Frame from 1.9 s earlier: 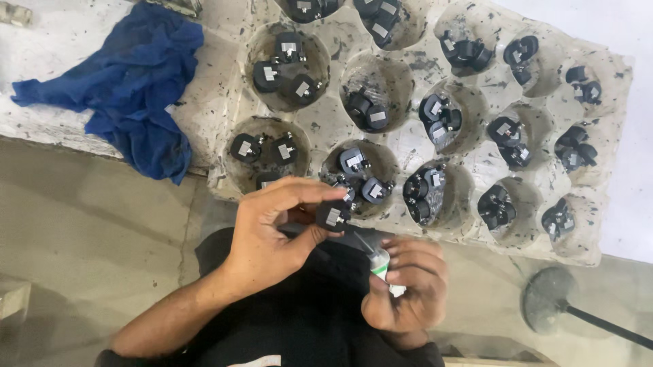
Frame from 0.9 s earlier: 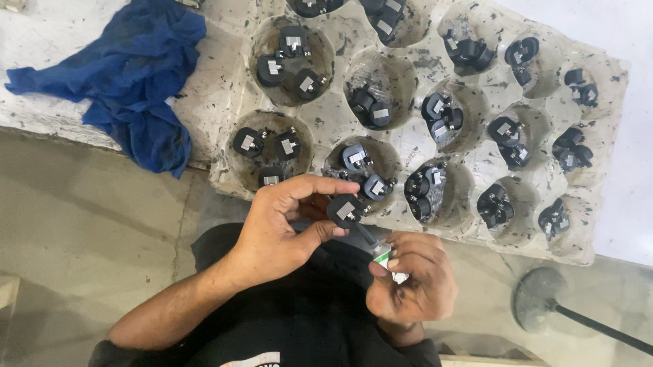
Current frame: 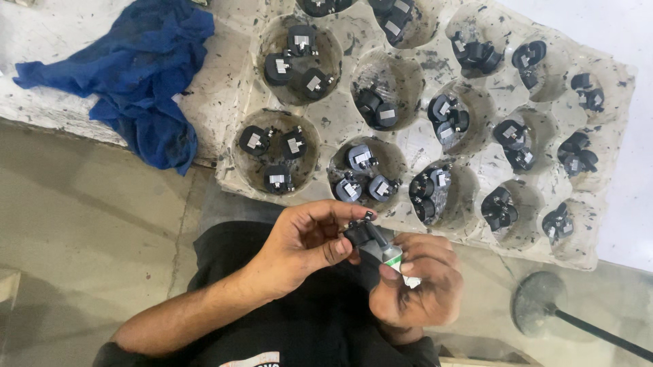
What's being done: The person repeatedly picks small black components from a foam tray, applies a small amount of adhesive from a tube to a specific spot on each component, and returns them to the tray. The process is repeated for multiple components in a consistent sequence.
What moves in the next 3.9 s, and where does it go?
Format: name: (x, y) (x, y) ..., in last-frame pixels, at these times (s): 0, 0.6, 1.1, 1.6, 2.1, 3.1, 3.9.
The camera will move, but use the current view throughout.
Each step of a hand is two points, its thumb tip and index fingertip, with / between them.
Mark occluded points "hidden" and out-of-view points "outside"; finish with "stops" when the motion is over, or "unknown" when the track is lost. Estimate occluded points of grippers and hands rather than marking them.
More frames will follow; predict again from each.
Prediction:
white and green adhesive tube: (394, 260) (376, 264) (431, 242) (439, 249) (440, 241) (410, 224) (407, 222)
small black component with label: (360, 233) (345, 236) (381, 118) (418, 60) (391, 68) stops
small black component with label: (367, 102) (367, 102) (367, 102) (367, 102) (367, 102) (368, 162) (366, 195)
left hand: (350, 246)/(366, 216) (331, 240)/(351, 225) (376, 138)/(386, 102) (410, 47)/(421, 46) (377, 64)/(392, 50) (389, 175)/(407, 141) (372, 197)/(387, 160)
right hand: (383, 256)/(412, 263) (369, 262)/(389, 268) (430, 239)/(449, 244) (433, 246)/(454, 253) (427, 239)/(455, 248) (402, 226)/(423, 227) (398, 220)/(421, 226)

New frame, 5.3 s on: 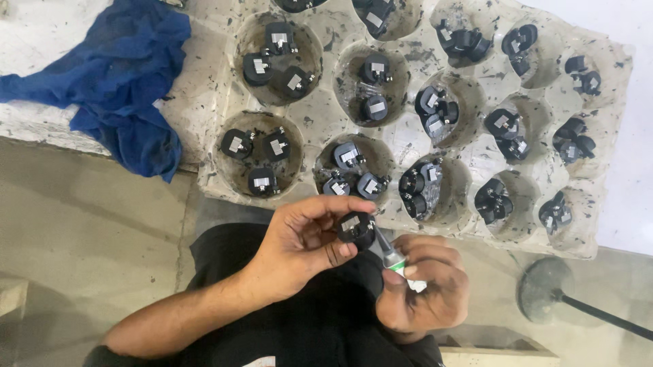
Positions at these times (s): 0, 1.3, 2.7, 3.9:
white and green adhesive tube: (396, 264) (396, 280) (434, 273) (393, 262)
small black component with label: (356, 228) (357, 249) hidden (348, 90)
small black component with label: (375, 108) (375, 108) (375, 108) (330, 207)
left hand: (353, 250)/(367, 207) (345, 256)/(371, 235) (386, 88)/(393, 85) (345, 219)/(334, 178)
right hand: (388, 262)/(417, 265) (389, 278)/(414, 279) (425, 270)/(448, 272) (386, 260)/(413, 264)

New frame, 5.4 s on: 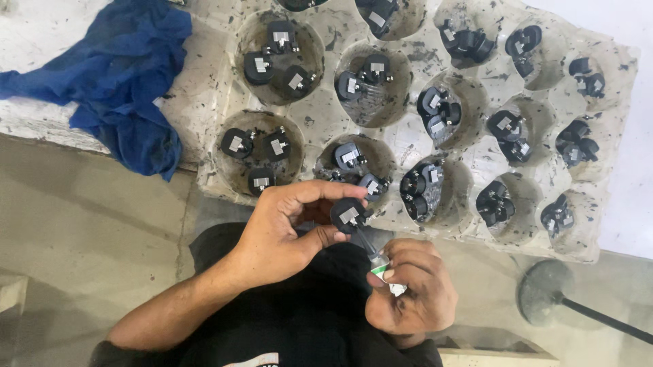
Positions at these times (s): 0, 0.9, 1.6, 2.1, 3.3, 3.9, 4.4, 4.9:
white and green adhesive tube: (382, 268) (392, 271) (383, 281) (381, 284) (428, 294) (422, 279) (429, 265) (373, 281)
small black component with label: (348, 215) (353, 238) (348, 248) (345, 250) (379, 109) (379, 103) stops
small black component with label: hidden hidden hidden hidden hidden hidden (296, 9) (325, 217)
left hand: (340, 233)/(363, 194) (343, 252)/(363, 222) (336, 262)/(357, 230) (331, 258)/(360, 241) (369, 121)/(400, 99) unknown
right hand: (374, 262)/(395, 267) (383, 262)/(423, 256) (372, 275)/(394, 267) (370, 280)/(389, 271) (418, 296)/(437, 282) (408, 276)/(428, 267) (415, 256)/(428, 245) (369, 269)/(368, 261)

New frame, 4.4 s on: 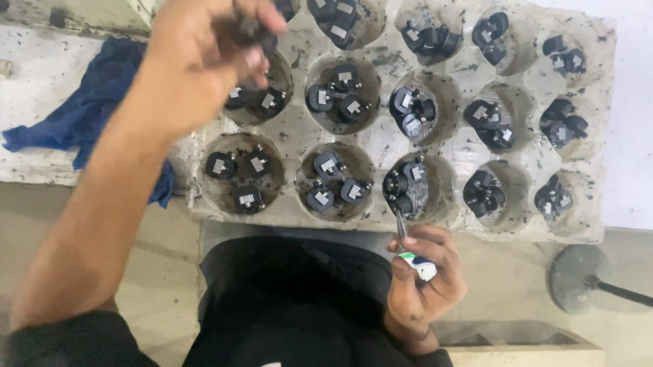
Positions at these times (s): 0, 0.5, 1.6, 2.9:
white and green adhesive tube: (410, 260) (357, 280) (352, 284) (365, 287)
small black component with label: (255, 35) (303, 225) (310, 233) (323, 252)
left hand: (250, 63)/(262, 43) (299, 237)/(307, 201) (303, 252)/(316, 212) (316, 271)/(334, 230)
right hand: (395, 252)/(407, 241) (354, 270)/(349, 262) (342, 279)/(342, 272) (354, 276)/(359, 272)

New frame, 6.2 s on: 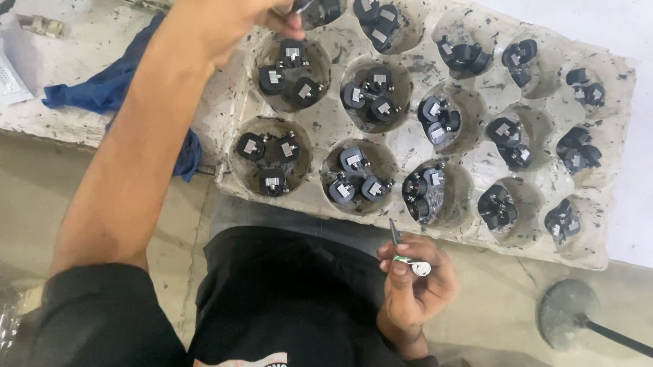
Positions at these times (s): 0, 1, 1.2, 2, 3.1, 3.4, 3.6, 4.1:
white and green adhesive tube: (406, 262) (368, 259) (373, 260) (369, 265) (385, 277) (380, 277) stops
small black component with label: (304, 8) (325, 207) (326, 204) (330, 208) (339, 241) stops
left hand: outside/(297, 2) (322, 224)/(336, 188) (323, 224)/(338, 184) (327, 231)/(348, 191) (332, 253)/(354, 226) (332, 258)/(354, 231) (330, 259)/(353, 234) (325, 252)/(356, 237)
right hand: (397, 261)/(403, 248) (361, 253)/(362, 246) (366, 254)/(368, 247) (357, 259)/(365, 260) (378, 277)/(385, 270) (371, 275)/(381, 271) stops

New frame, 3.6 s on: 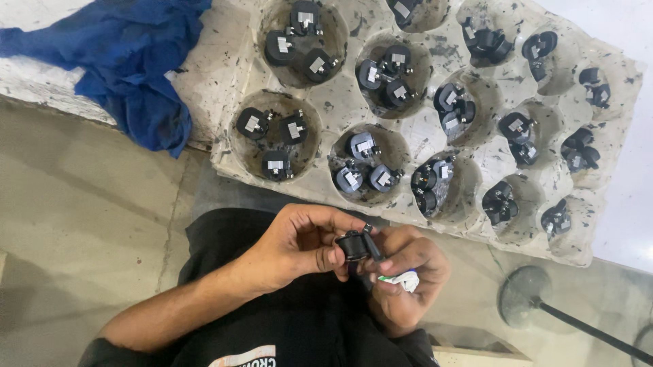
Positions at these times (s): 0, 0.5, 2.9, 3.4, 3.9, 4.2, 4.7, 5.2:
white and green adhesive tube: (392, 277) (392, 278) (398, 253) (400, 258) (397, 263) (390, 260) (389, 267) (387, 270)
small black component with label: (354, 247) (355, 244) hidden outside outside outside hidden hidden
small black component with label: hidden hidden outside (332, 167) (353, 191) (358, 204) (362, 212) (361, 209)
left hand: (340, 256)/(363, 229) (337, 249)/(366, 232) outside (366, 194)/(360, 134) (350, 203)/(367, 169) (344, 214)/(371, 181) (350, 224)/(377, 189) (355, 230)/(375, 189)
right hand: (383, 276)/(390, 271) (382, 277)/(390, 271) (393, 255)/(392, 242) (390, 271)/(391, 247) (386, 265)/(394, 251) (384, 256)/(387, 251) (376, 262)/(389, 261) (375, 262)/(386, 264)

